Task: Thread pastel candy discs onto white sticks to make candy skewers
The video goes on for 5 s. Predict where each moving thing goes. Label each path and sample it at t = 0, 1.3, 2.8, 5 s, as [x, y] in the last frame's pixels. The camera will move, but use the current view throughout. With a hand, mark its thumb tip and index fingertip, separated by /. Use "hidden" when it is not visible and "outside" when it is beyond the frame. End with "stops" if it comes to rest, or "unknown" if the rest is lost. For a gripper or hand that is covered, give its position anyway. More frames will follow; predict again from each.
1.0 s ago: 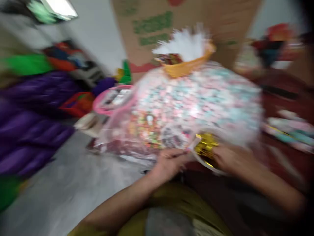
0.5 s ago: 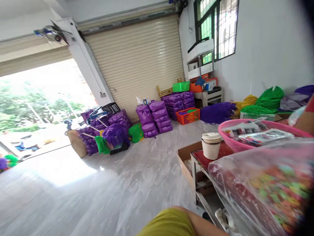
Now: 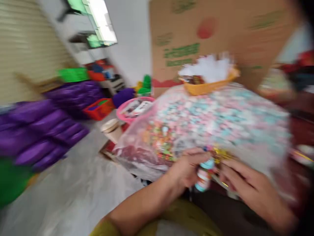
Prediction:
wrapped pastel candy skewer: [204, 176] [209, 185] [198, 185] hidden
gold twist tie: [219, 159] [227, 164] [209, 162] hidden
clear printed candy wrapper: hidden [201, 152] [201, 152] [195, 155]
left hand: [216, 157]/[216, 161] [224, 170]/[226, 170] [210, 163]/[206, 163] [197, 150]/[192, 149]
right hand: [222, 170]/[220, 178] [224, 169]/[235, 185] [215, 171]/[206, 171] unknown

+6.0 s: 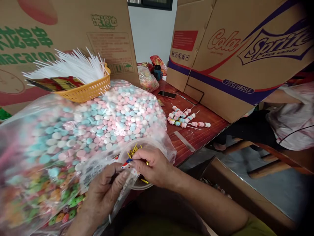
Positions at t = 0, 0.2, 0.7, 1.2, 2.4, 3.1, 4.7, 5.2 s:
clear printed candy wrapper: [123, 182] [132, 170] [132, 156] [109, 167] [95, 192] [105, 189] [105, 191] [107, 194]
pink-tipped pastel candy skewer: [181, 116] [181, 116] [181, 116] [179, 117] [146, 147] [155, 147] [146, 159] [149, 160]
left hand: [130, 176]/[129, 175] [139, 174]/[137, 176] [129, 164]/[129, 167] [101, 174]/[106, 167] [73, 214]/[84, 205] [85, 207]/[93, 203] [80, 218]/[94, 208] [78, 222]/[94, 212]
right hand: [131, 164]/[138, 170] [140, 160]/[152, 168] [148, 138]/[154, 146] [179, 115]/[182, 120] [155, 159]/[147, 160] [176, 155]/[162, 153] [160, 164]/[155, 167] [170, 158]/[158, 156]

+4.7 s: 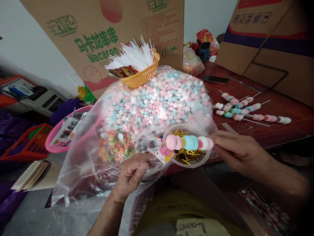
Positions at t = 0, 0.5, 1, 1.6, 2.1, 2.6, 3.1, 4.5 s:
clear printed candy wrapper: [160, 155] [163, 157] [164, 159] [163, 161] [165, 157] [166, 157] [167, 169] [161, 163]
pink-tipped pastel candy skewer: [190, 142] [198, 144] [199, 145] [196, 153] [190, 149] [186, 154] [180, 166] [161, 162]
left hand: [147, 166]/[154, 163] [149, 167]/[155, 166] [148, 168]/[156, 167] [153, 163]/[158, 160] [158, 160]/[160, 157] [169, 172]/[165, 151] [179, 189]/[171, 180] [172, 169]/[171, 171]
right hand: [213, 147]/[207, 149] [224, 145]/[210, 139] [230, 146]/[213, 140] [228, 146]/[213, 146] [217, 149]/[209, 151] [205, 153]/[206, 159] [207, 152]/[191, 149] [179, 153]/[173, 150]

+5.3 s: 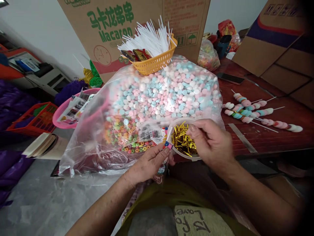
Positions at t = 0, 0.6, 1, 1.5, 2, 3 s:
clear printed candy wrapper: [161, 167] [161, 156] [160, 150] [163, 160] [164, 171] [155, 174]
pink-tipped pastel candy skewer: [162, 164] [171, 167] [162, 146] [164, 158] [165, 168] [156, 172]
gold twist tie: hidden hidden hidden [200, 130] [165, 144] [158, 144]
left hand: [171, 149]/[174, 162] [165, 173]/[168, 172] [163, 150]/[164, 151] [173, 141]/[173, 144] [169, 149]/[169, 158] [158, 144]/[156, 146]
right hand: [185, 139]/[181, 139] [175, 171]/[179, 182] [188, 130]/[192, 135] [196, 133]/[196, 140] [171, 151]/[176, 158] [158, 147]/[168, 155]

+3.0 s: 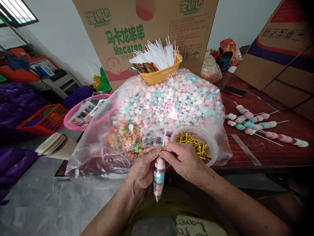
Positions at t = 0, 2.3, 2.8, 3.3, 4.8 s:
clear printed candy wrapper: [155, 139] [161, 142] [156, 136] [163, 130] [191, 133]
left hand: [162, 149]/[160, 151] [169, 142]/[169, 137] [160, 131]/[163, 130] [164, 129]/[162, 133] [192, 132]/[186, 137]
right hand: [162, 152]/[171, 160] [254, 195]/[250, 193] [188, 135]/[183, 133] [173, 126]/[172, 125] [213, 118]/[214, 132]

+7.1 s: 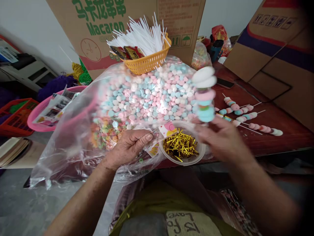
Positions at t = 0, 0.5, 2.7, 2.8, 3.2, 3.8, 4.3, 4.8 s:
clear printed candy wrapper: [163, 132] [166, 128] [168, 143] [170, 146] [167, 143] [159, 143] [156, 155] [159, 151]
white-tipped pastel candy skewer: [205, 96] hidden [182, 143] [181, 146] [171, 141] [165, 141] [165, 151] [163, 147]
left hand: [152, 138]/[149, 148] [153, 140]/[156, 140] [165, 132]/[164, 139] [167, 138]/[164, 142] [179, 153]/[173, 143] [156, 151]/[162, 146] [157, 177]/[160, 168] [164, 168]/[167, 159]

